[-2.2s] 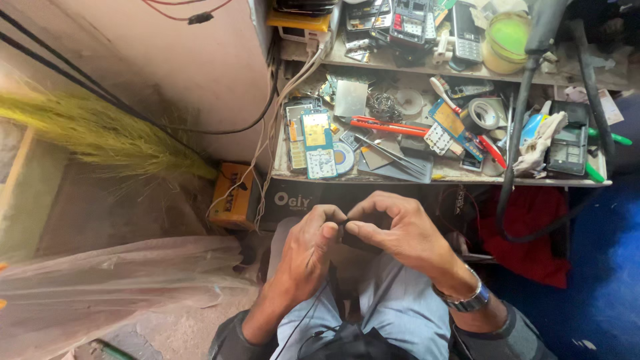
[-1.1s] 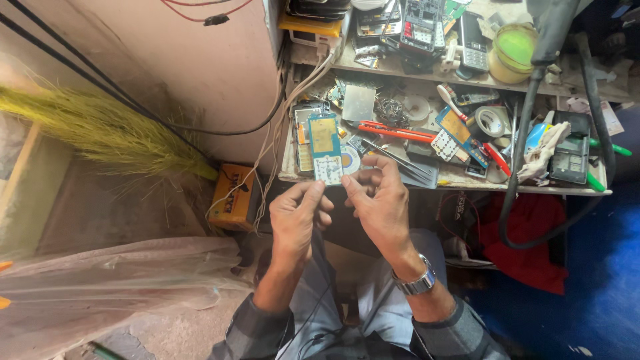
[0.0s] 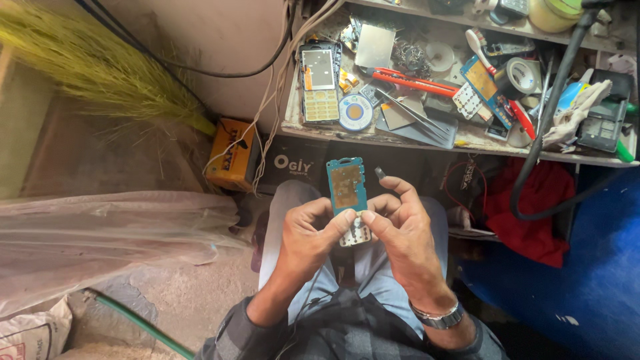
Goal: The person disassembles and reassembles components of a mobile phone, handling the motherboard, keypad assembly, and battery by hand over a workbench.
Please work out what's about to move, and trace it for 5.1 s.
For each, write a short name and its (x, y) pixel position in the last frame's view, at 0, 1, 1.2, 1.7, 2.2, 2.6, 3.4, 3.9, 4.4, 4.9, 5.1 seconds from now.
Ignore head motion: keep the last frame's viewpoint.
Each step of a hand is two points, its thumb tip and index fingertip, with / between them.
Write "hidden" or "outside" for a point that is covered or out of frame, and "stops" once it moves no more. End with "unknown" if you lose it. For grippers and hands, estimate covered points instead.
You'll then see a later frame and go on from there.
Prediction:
blue phone motherboard with white keypad contacts: (349, 200) (348, 207) (349, 208) (350, 210) (343, 214) (346, 214) (344, 213) stops
small piece of black tape: (380, 173) (357, 219) (357, 220) (358, 221) (355, 225) hidden hidden hidden hidden (353, 222) (352, 221)
left hand: (351, 216)/(352, 220) (349, 227)/(356, 226) (349, 228)/(355, 226) (351, 235)/(354, 237) (342, 234)/(352, 232) (349, 226)/(351, 230) (345, 221)/(350, 227) stops
right hand: (368, 215)/(379, 181) (369, 222)/(366, 225) (367, 221)/(367, 223) (365, 223)/(369, 223) (380, 214)/(364, 212) (361, 225)/(358, 226) (363, 223)/(353, 223) (365, 223)/(353, 221) (359, 226)/(354, 222) (368, 221)/(354, 223) (365, 225)/(354, 223)

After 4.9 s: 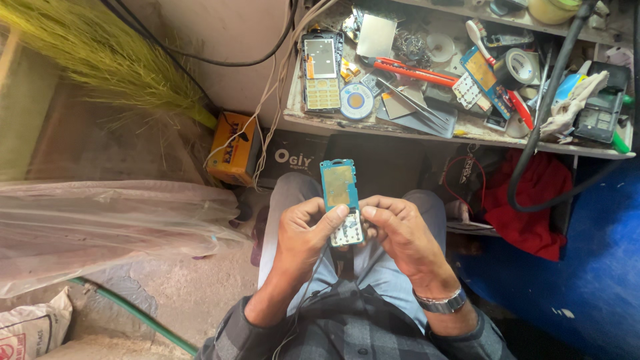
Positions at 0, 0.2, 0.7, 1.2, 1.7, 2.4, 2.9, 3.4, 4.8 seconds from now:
blue phone motherboard with white keypad contacts: (341, 201) (340, 201) (346, 199) (348, 194) (351, 194) (348, 189) (385, 185) (380, 185) (448, 185)
phone front housing with screen and keypad: (321, 72) (321, 72) (321, 72) (321, 72) (321, 72) (321, 72) (321, 72) (321, 72) (296, 57)
small piece of black tape: (353, 210) (352, 210) (354, 208) (355, 205) (357, 205) (356, 199) (390, 195) hidden (455, 195)
left hand: (343, 210)/(347, 215) (342, 211)/(347, 214) (334, 208)/(348, 214) (338, 223)/(345, 220) (341, 221)/(347, 219) (352, 225)/(353, 209) (303, 156)/(304, 141) (386, 196)/(383, 190) (293, 64)/(296, 60)
right hand: (368, 210)/(354, 212) (365, 213)/(354, 212) (370, 216)/(359, 210) (372, 216)/(359, 208) (367, 217)/(357, 212) (371, 219)/(360, 211) (403, 208)/(391, 207) (397, 212)/(387, 209) (461, 208)/(454, 217)

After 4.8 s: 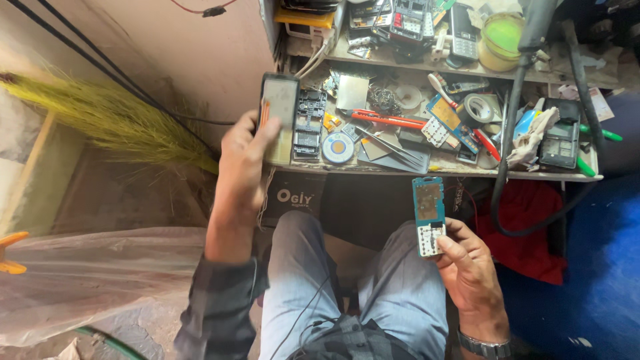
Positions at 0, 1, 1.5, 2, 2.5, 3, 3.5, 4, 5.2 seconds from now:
blue phone motherboard with white keypad contacts: (430, 216) (351, 234) (349, 232) (347, 232) (353, 249) (363, 259) (358, 256) (360, 269) (360, 273)
phone front housing with screen and keypad: (278, 119) (343, 238) (341, 234) (343, 235) (353, 251) (363, 261) (358, 258) (360, 271) (360, 275)
left hand: (276, 124)/(280, 120) (342, 246)/(348, 216) (339, 247)/(349, 215) (340, 247)/(355, 215) (348, 248)/(358, 220) (359, 266)/(368, 247) (349, 269)/(351, 242) (354, 257)/(362, 252) (353, 259)/(357, 253)
right hand: (444, 238)/(439, 246) (366, 257)/(361, 234) (349, 263)/(354, 241) (348, 268)/(351, 242) (365, 250)/(371, 227) (382, 247)/(373, 229) (381, 257)/(374, 239) (377, 267)/(369, 245) (372, 270)/(365, 246)

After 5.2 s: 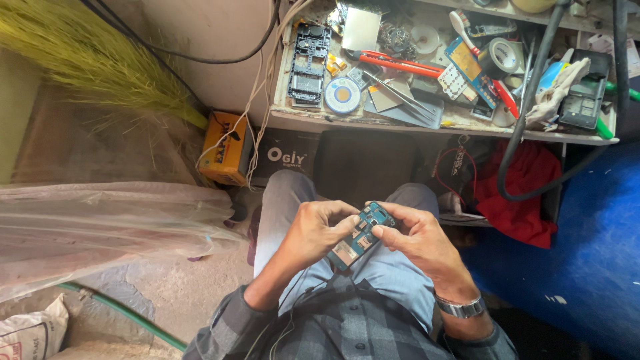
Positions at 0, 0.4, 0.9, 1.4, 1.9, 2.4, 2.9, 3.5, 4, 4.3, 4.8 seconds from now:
blue phone motherboard with white keypad contacts: (361, 235) (359, 237) (359, 238) (361, 238) (366, 232) (373, 231) (382, 220) (382, 214) (368, 210) (385, 217) (381, 216)
phone front housing with screen and keypad: (361, 237) (359, 239) (359, 240) (361, 240) (366, 234) (373, 234) (382, 222) (382, 216) (368, 212) (385, 219) (381, 218)
left hand: (355, 220)/(358, 214) (352, 220)/(361, 213) (354, 219)/(360, 217) (352, 223)/(360, 213) (355, 229)/(353, 217) (361, 231)/(358, 220) outside outside (229, 106)/(206, 80) (373, 216)/(373, 201) (368, 218)/(371, 200)
right hand: (375, 232)/(367, 207) (376, 231)/(368, 209) (375, 234)/(367, 210) (376, 233)/(367, 209) (378, 231)/(370, 204) (381, 235)/(375, 207) (400, 216)/(394, 192) (400, 211)/(393, 188) (391, 204)/(384, 185) (396, 219)/(391, 198) (392, 222)/(387, 198)

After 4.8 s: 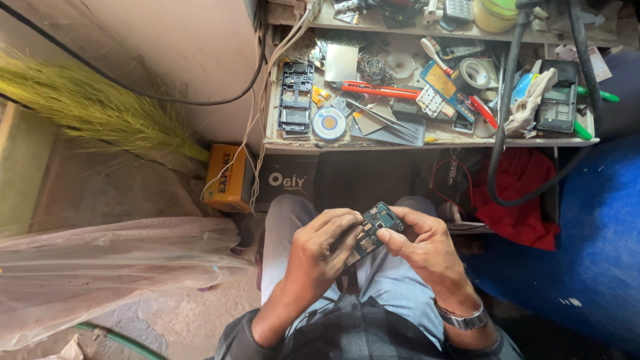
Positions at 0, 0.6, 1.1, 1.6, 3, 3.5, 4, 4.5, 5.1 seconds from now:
blue phone motherboard with white keypad contacts: (370, 231) (371, 232) (364, 239) (365, 248) (364, 232) (358, 243) (347, 246) (289, 216) (252, 214)
phone front housing with screen and keypad: (370, 233) (370, 234) (364, 241) (365, 250) (364, 234) (358, 245) (347, 248) (290, 218) (252, 216)
left hand: (356, 235)/(357, 217) (357, 236)/(359, 220) (350, 227)/(355, 221) (360, 235)/(353, 233) (354, 226)/(351, 219) (352, 231)/(355, 225) (342, 245)/(349, 239) (286, 214)/(289, 199) (256, 210)/(255, 196)
right hand: (381, 236)/(376, 213) (380, 236)/(375, 212) (380, 238)/(371, 216) (379, 244)/(368, 223) (374, 236)/(369, 215) (373, 238)/(365, 219) (360, 233)/(349, 219) (370, 166)/(367, 150) (384, 118)/(383, 108)

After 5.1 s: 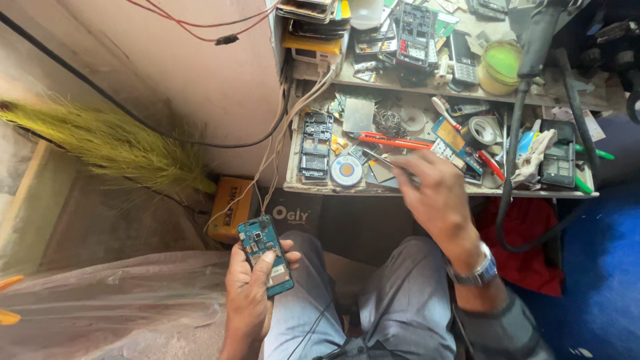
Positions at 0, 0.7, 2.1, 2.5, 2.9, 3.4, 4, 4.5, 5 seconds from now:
blue phone motherboard with white keypad contacts: (265, 256) (265, 248) (272, 246) (264, 245) (283, 246) (292, 251) (290, 264) (289, 265) (298, 275)
phone front housing with screen and keypad: (265, 258) (265, 250) (272, 248) (265, 247) (284, 248) (292, 253) (290, 266) (290, 267) (298, 277)
black phone rear frame: (316, 146) (316, 146) (313, 128) (324, 160) stops
phone battery: hidden hidden (309, 166) (327, 138) (336, 228) (315, 267) (312, 276) (313, 284) (313, 287)
left hand: (270, 252)/(268, 238) (271, 244)/(268, 227) (268, 248)/(272, 219) (265, 246)/(268, 218) (284, 248)/(282, 218) (289, 259)/(296, 230) (289, 274)/(300, 240) (281, 273)/(299, 239) (312, 293)/(294, 243)
right hand: (395, 171)/(394, 162) (328, 179)/(332, 176) (316, 180)/(300, 149) (339, 145)/(318, 114) (348, 225)/(329, 208) (334, 279)/(326, 266) (319, 302)/(330, 266) (319, 307)/(324, 276) (321, 310)/(322, 283)

